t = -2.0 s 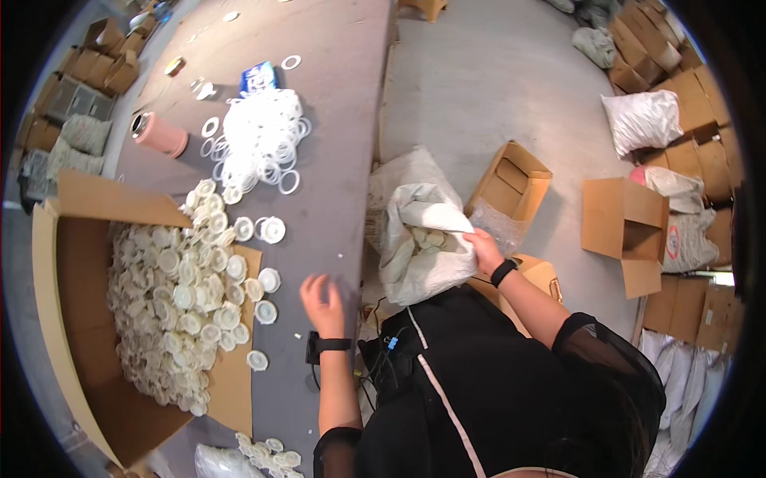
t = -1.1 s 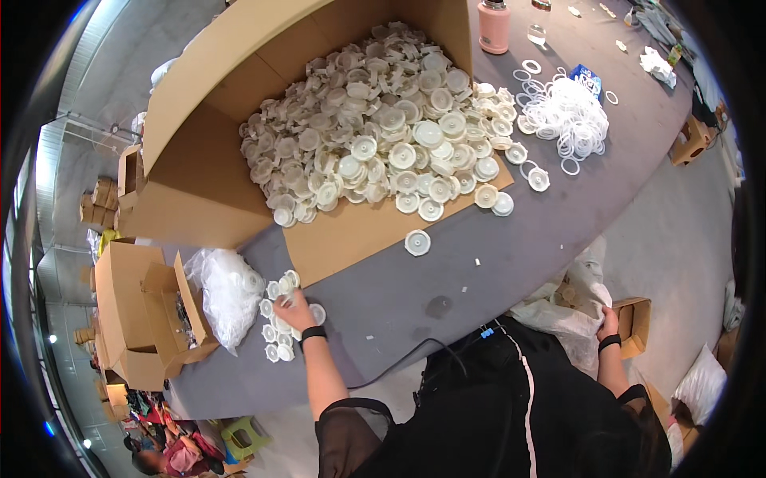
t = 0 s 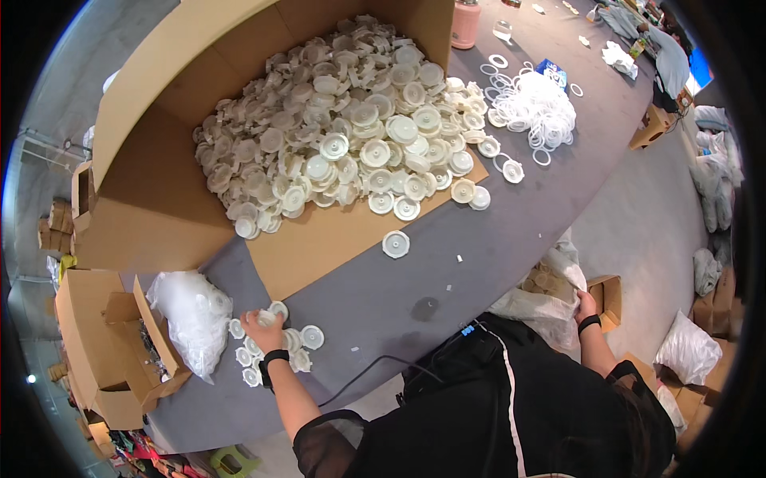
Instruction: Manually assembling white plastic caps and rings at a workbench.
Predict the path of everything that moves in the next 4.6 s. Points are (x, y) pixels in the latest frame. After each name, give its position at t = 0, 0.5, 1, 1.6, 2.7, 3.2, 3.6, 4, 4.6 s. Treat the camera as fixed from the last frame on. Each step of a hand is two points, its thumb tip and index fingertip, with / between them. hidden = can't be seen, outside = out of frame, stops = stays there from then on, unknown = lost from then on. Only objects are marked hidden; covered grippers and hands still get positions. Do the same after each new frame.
white woven sack: (546, 296) (546, 291) (540, 290) (539, 281) (570, 277) (572, 277) (552, 288) (560, 293) (553, 292)
handful of white plastic caps: (270, 317) (282, 313) (317, 340) (338, 338) (547, 282) hidden hidden hidden hidden
left hand: (280, 316)/(258, 312) (296, 315)/(270, 307) (343, 348)/(319, 336) (360, 361)/(344, 340) (542, 283)/(541, 273) (544, 271)/(542, 268) (297, 319)/(286, 319) (245, 329)/(233, 327) (292, 340)/(272, 327)
right hand: (578, 292)/(575, 289) (578, 292)/(575, 290) (572, 289)/(569, 286) (567, 289)/(564, 285) (588, 304)/(585, 299) (594, 303)/(590, 298) (589, 291)/(582, 289) (594, 291)/(586, 289) (586, 293)/(581, 291)

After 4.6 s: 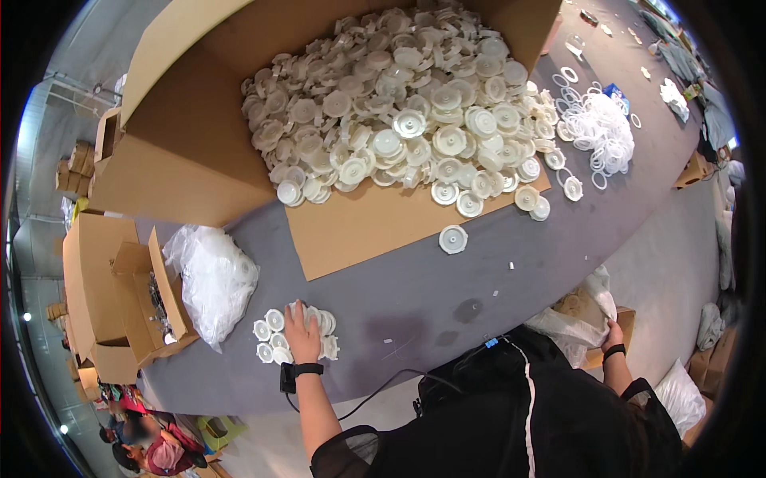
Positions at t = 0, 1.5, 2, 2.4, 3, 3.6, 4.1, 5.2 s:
white woven sack: (577, 313) (573, 306) (573, 307) (578, 303) (598, 300) (575, 310) (582, 308) (578, 297)
handful of white plastic caps: (311, 323) (342, 301) (329, 289) (399, 280) (602, 310) hidden hidden hidden
handful of white plastic caps: (270, 338) (270, 338) (270, 338) (270, 338) (269, 338) (268, 338) (279, 337) (281, 307)
left hand: (320, 321)/(300, 304) (352, 307)/(338, 285) (340, 291)/(321, 274) (405, 286)/(391, 254) (589, 323)/(600, 298) (287, 322)/(264, 324) (290, 337)/(267, 342) (299, 302)/(274, 304)
right hand: (608, 321)/(603, 318) (599, 319)/(596, 314) (599, 321)/(597, 316) (598, 324)/(598, 320) (610, 332)/(609, 326) (609, 314)/(604, 312) (613, 318)/(607, 315) (607, 292)/(598, 297)

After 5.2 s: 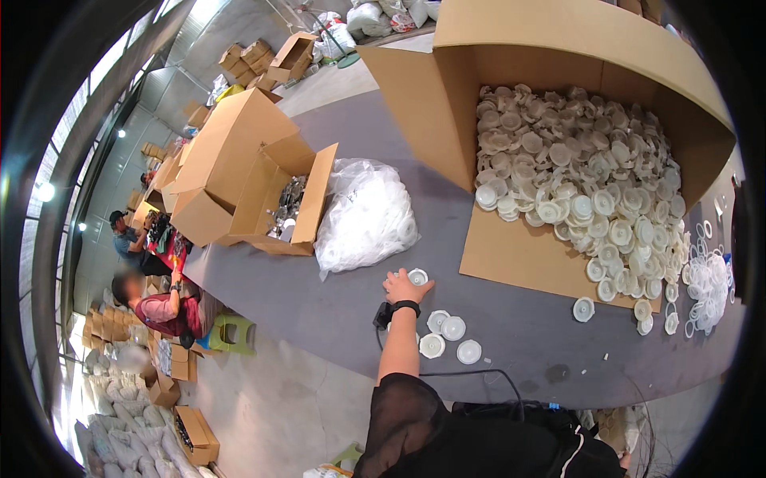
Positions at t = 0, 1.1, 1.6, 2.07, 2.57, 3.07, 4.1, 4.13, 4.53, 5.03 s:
white woven sack: (613, 428) (615, 417) (608, 418) (601, 416) (598, 427) (596, 435) (596, 434) (596, 433) stops
handful of white plastic caps: (410, 281) (417, 314) (394, 306) (602, 388) (632, 441) hidden hidden hidden hidden hidden
handful of white plastic caps: (448, 341) (448, 341) (448, 341) (448, 341) (448, 341) (432, 336) (458, 321) (458, 322) (451, 320) (425, 336)
left hand: (429, 287)/(406, 275) (421, 325)/(408, 306) (406, 314)/(387, 304) (589, 391)/(605, 372) (624, 432)/(637, 416) (424, 345)/(408, 330) (467, 321)/(443, 301) (468, 322)/(445, 301) (459, 321)/(445, 307) (430, 346)/(415, 326)
right hand: (635, 435)/(626, 437) (634, 429)/(627, 425) (629, 439)/(626, 431) (614, 455)/(616, 451) (614, 470)/(616, 465) (617, 467)/(617, 463) (615, 459)/(613, 458) (614, 459)/(613, 458) (613, 456)/(612, 454) (615, 453)/(614, 449)

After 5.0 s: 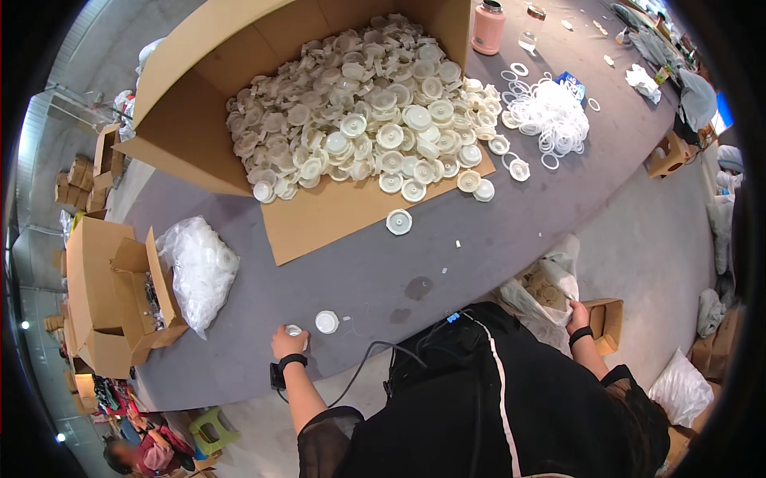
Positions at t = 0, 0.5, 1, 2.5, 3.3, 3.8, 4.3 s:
white woven sack: (541, 290) (541, 292) (543, 288) (584, 291) (580, 274) stops
handful of white plastic caps: (296, 331) (324, 321) (339, 298) hidden hidden hidden hidden
white plastic cap: (399, 222) (399, 222) (399, 222) (399, 222) (396, 224) (402, 244) (432, 220)
left hand: (305, 336)/(285, 328) (335, 332)/(316, 319) (345, 293)/(332, 278) (585, 318)/(590, 317) (407, 245)/(396, 226) (387, 235)/(394, 243) (413, 219)/(419, 220)
right hand: (571, 301)/(568, 299) (569, 303)/(566, 300) (569, 309)/(567, 304) (647, 317)/(644, 313) (601, 243)/(616, 226) (508, 201)/(510, 194) (502, 172)/(504, 170)

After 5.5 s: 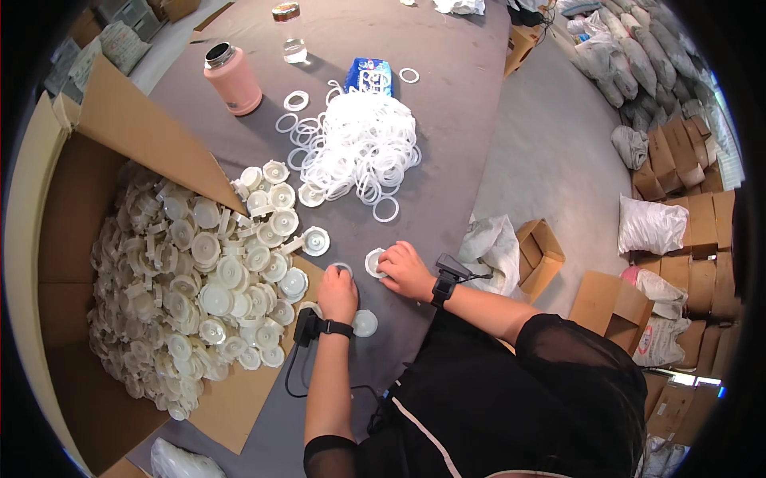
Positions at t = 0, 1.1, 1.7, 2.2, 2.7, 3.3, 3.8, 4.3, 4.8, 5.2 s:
white plastic cap: (377, 263) (349, 314) (349, 327) (349, 328) (351, 329) (352, 330) (367, 342) (374, 336) (399, 304) (399, 304)
white plastic ring: (341, 270) (338, 336) (348, 332) (348, 332) (349, 332) (352, 333) (368, 344) (376, 337) hidden hidden
white plastic cap: (331, 307) (331, 307) (331, 307) (331, 307) (331, 307) (331, 307) (331, 307) (331, 307) (348, 295) (413, 258)
left hand: (351, 279)/(347, 279) (343, 342)/(344, 337) (359, 343)/(355, 338) (359, 344)/(352, 342) (345, 342)/(338, 337) (338, 344)/(335, 340) (344, 338)/(347, 337) (349, 326)/(348, 324) (358, 308)/(340, 287) (388, 238)/(383, 222)
right hand: (387, 279)/(379, 267) (366, 309)/(359, 309) (364, 318)/(354, 318) (362, 329)/(355, 324) (362, 338)/(355, 327) (364, 332)/(357, 331) (369, 323)/(360, 335) (369, 307)/(361, 325) (376, 283)/(374, 271) (424, 246)/(416, 243)

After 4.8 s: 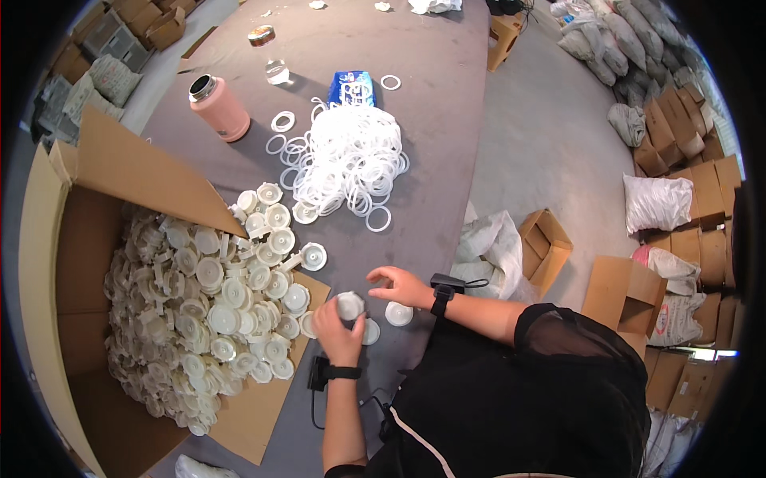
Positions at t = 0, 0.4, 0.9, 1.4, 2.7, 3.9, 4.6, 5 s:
white plastic cap: (348, 306) (411, 263) (376, 272) (351, 293) (366, 322) (391, 295) hidden hidden
white plastic ring: (378, 219) (377, 219) (367, 269) (351, 293) (366, 322) (391, 295) hidden hidden
white plastic cap: (312, 256) (312, 256) (312, 256) (312, 256) (312, 256) hidden (305, 271) (313, 279)
white plastic ring: hidden hidden hidden hidden hidden (326, 211) (341, 307) (318, 315)
left hand: (360, 318)/(339, 299) (384, 247)/(377, 232) (359, 286)/(358, 281) (345, 312)/(345, 311) (342, 307)/(352, 316) (328, 223)/(316, 215) (333, 314)/(331, 309) (311, 328)/(312, 322)
right hand: (375, 292)/(372, 281) (420, 251)/(412, 249) (393, 265)/(383, 258) (365, 297)/(356, 277) (360, 299)/(351, 299) (373, 256)/(371, 257) (324, 283)/(319, 277) (324, 280)/(323, 278)

